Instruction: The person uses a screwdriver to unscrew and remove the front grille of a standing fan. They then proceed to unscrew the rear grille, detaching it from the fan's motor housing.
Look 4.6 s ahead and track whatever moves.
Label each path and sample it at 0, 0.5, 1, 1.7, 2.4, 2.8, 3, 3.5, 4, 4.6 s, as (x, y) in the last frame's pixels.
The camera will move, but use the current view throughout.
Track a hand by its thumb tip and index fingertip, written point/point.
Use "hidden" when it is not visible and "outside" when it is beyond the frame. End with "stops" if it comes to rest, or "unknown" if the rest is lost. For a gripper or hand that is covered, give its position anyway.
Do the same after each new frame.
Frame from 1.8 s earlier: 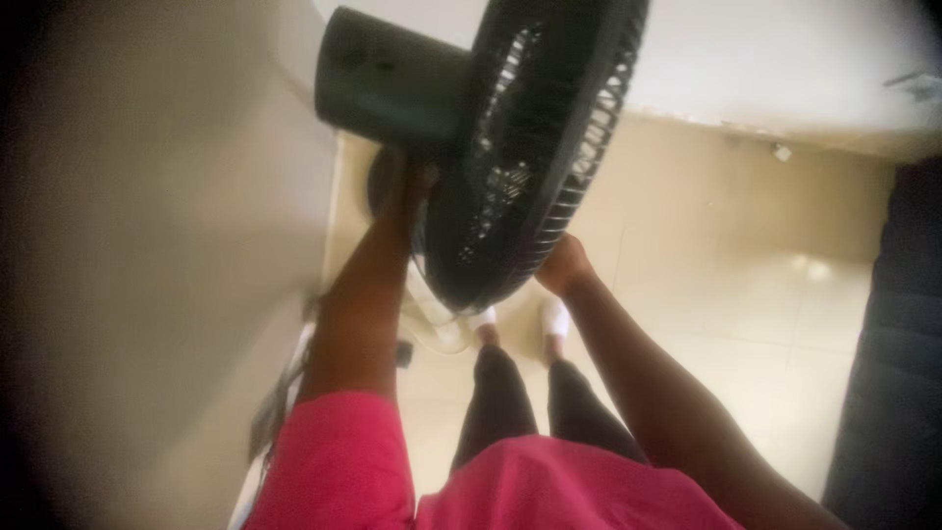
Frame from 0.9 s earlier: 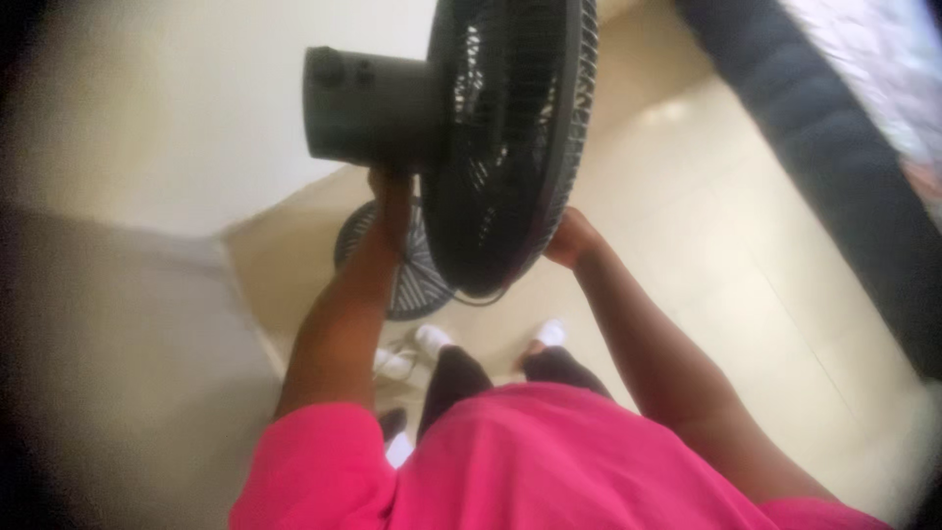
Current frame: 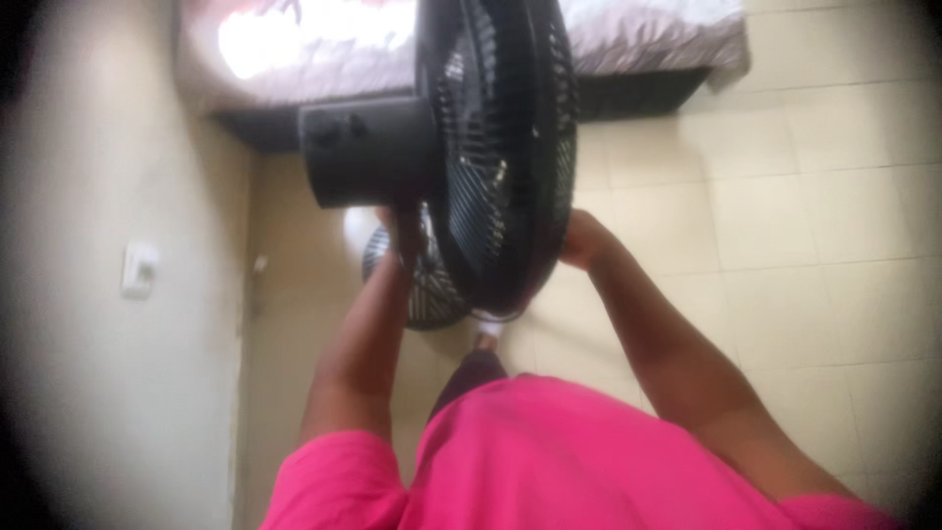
black standing fan: (474, 159) (559, 49) (579, 0) outside (467, 17) (430, 30) (419, 44) (414, 52) (399, 61) (399, 61)
black power cord with plug: (500, 318) (547, 252) (592, 206) (566, 82) (529, 78) (490, 76) (481, 82) (480, 94) (532, 161) (565, 149)
left hand: (410, 176)/(398, 164) (495, 102)/(476, 70) (518, 51)/(497, 53) (456, 36)/(446, 34) (432, 83)/(423, 82) (415, 100)/(409, 97) (408, 108)/(401, 105) (405, 124)/(400, 120) (421, 138)/(414, 134) (510, 143)/(505, 144)
right hand: (519, 229)/(512, 224) (640, 67)/(621, 82) (667, 20)/(651, 27) outside outside/(533, 15) outside outside outside/(470, 11) outside outside

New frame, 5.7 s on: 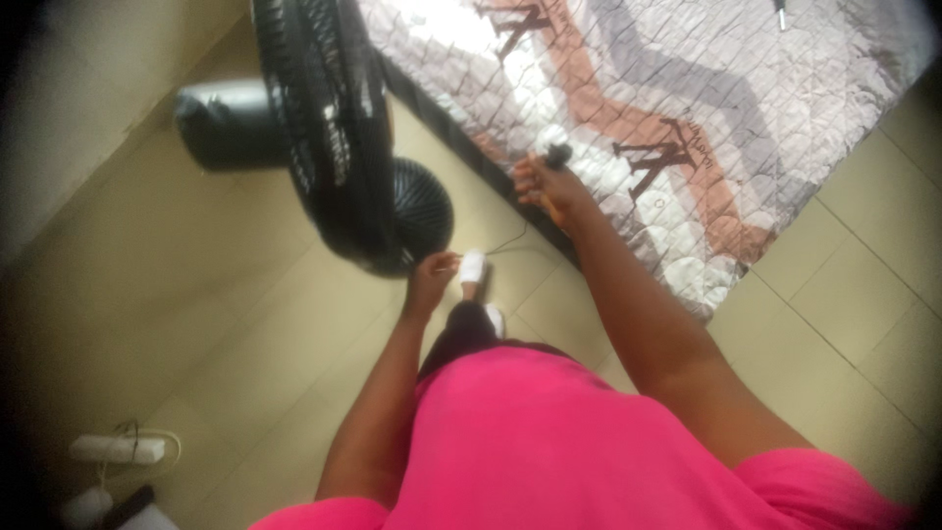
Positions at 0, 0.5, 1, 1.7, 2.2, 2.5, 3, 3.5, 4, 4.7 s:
black power cord with plug: (518, 236) (505, 217) (472, 106) stops
black-handled screwdriver: (780, 12) (780, 12) (780, 12) (780, 12) (780, 12) (780, 12) (755, 5) (596, 44) (549, 99) (469, 188)
left hand: (455, 268)/(455, 258) (499, 182)/(499, 171) (554, 77)/(563, 82) outside outside outside outside (611, 47)/(599, 7) (553, 93)/(553, 94) (487, 193)/(475, 176)
right hand: (530, 157)/(520, 169) (603, 16)/(614, 8) (663, 98)/(650, 101) (774, 27)/(759, 27) (761, 22)/(787, 16) (757, 33)/(773, 33) (743, 15)/(744, 22) (629, 36)/(614, 49) (594, 42)/(569, 34) (499, 191)/(489, 204)

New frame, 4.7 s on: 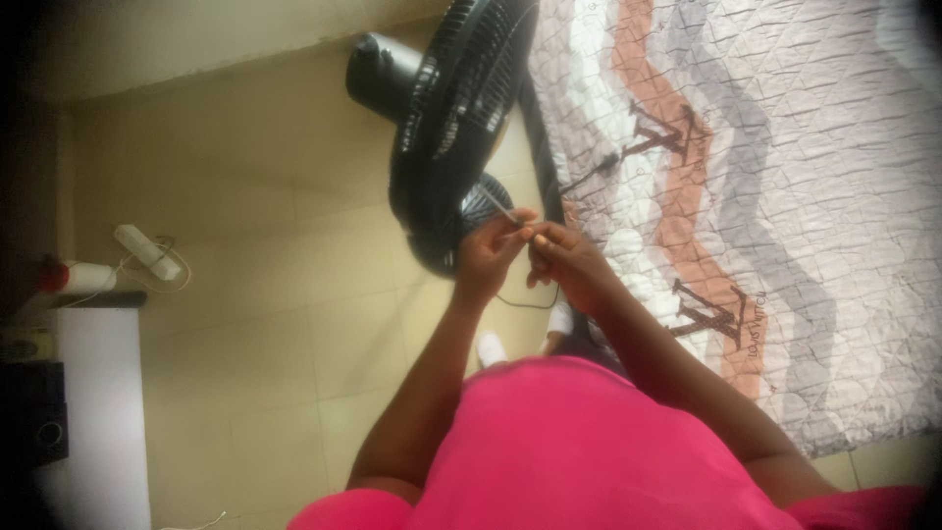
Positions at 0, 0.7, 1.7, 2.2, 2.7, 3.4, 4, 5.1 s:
black-handled screwdriver: (518, 222) (520, 103) (510, 97) (508, 97) (506, 95) (501, 95) (516, 82) (517, 75)
left hand: (527, 233)/(527, 215) (463, 69)/(447, 40) (453, 61)/(446, 42) stops
right hand: (537, 237)/(525, 243) (536, 122)/(530, 114) (520, 110)/(515, 108) (519, 110)/(515, 105) (519, 110)/(515, 106) (511, 92)/(510, 102) (558, 76)/(536, 92) (557, 69)/(544, 71)

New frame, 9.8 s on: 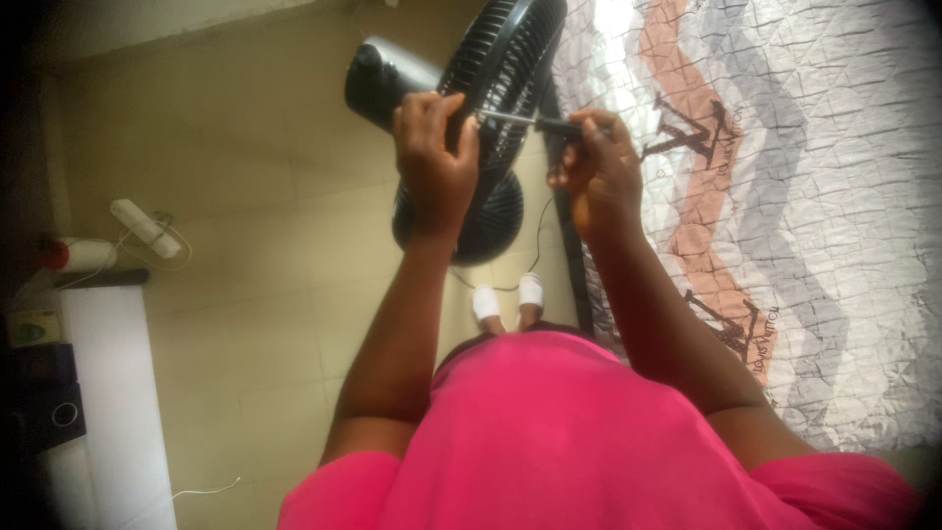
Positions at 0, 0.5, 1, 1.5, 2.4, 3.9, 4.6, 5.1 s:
black-handled screwdriver: (543, 124) (543, 132) (544, 128) (547, 125) (544, 121) (547, 126) (552, 126) (595, 149)
left hand: (465, 118)/(458, 102) (465, 118)/(459, 103) (465, 118)/(458, 103) (464, 117)/(457, 102) (464, 116)/(457, 101) (473, 104)/(476, 104) (482, 101)/(476, 111) (516, 128)/(515, 130)
right hand: (586, 126)/(577, 127) (588, 131)/(574, 129) (590, 126)/(577, 129) (578, 137)/(580, 126) (577, 123)/(575, 128) (583, 135)/(583, 128) (587, 144)/(586, 128) (643, 133)/(623, 139)

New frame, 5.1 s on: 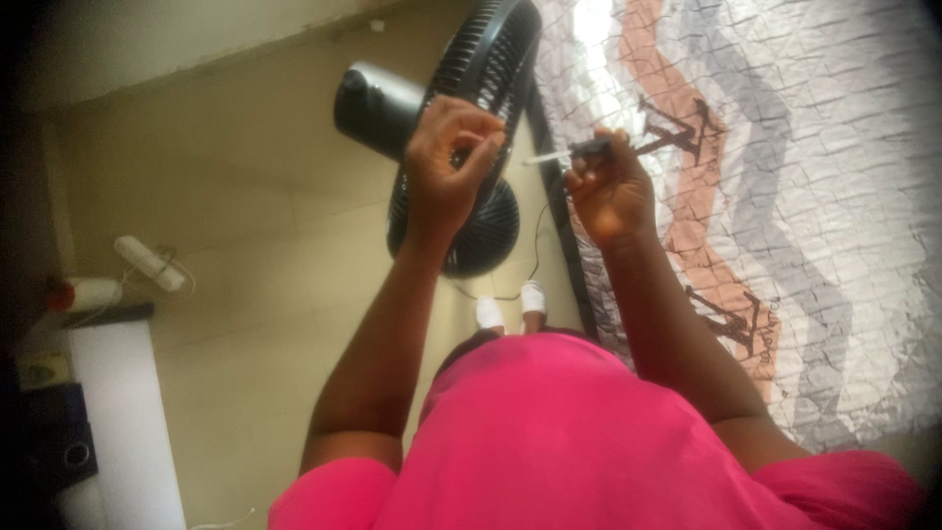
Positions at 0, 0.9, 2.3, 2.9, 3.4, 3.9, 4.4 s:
black-handled screwdriver: (574, 150) (721, 325) (843, 317) (815, 322) (831, 297) (780, 214) (585, 247)
left hand: (493, 135)/(492, 137) (689, 288)/(695, 279) (832, 222)/(857, 242) (843, 235)/(854, 255) (805, 240)/(803, 248) (742, 229)/(725, 245) (534, 260)/(539, 275)
right hand: (620, 132)/(601, 139) (710, 305)/(707, 304) (849, 294)/(846, 296) (819, 305)/(819, 306) (859, 289)/(845, 284) (815, 193)/(788, 187) (640, 212)/(618, 228)

